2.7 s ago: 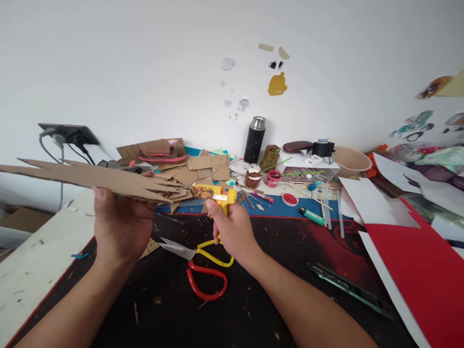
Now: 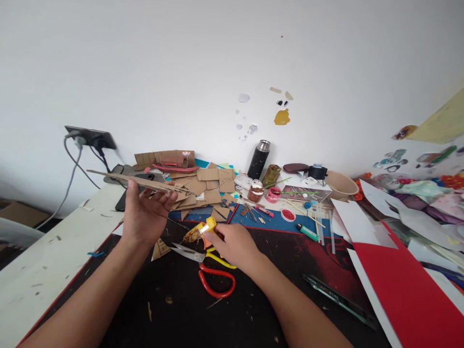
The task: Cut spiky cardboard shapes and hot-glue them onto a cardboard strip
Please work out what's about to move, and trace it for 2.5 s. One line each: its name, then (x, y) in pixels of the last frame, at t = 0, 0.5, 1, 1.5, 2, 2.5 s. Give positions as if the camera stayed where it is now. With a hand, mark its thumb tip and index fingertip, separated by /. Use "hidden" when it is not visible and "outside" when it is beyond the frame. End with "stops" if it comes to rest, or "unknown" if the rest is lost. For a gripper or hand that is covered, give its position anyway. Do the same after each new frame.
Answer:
spiky cardboard strip: (141, 182) (169, 192) (183, 201) stops
left hand: (127, 179)/(152, 180) (150, 184)/(173, 180) (170, 188)/(186, 183) (170, 188)/(188, 183) (169, 187)/(185, 182) (169, 186)/(183, 181)
right hand: (201, 231)/(215, 246) (212, 217)/(216, 216) (204, 222)/(210, 212) (210, 219)/(211, 216) stops

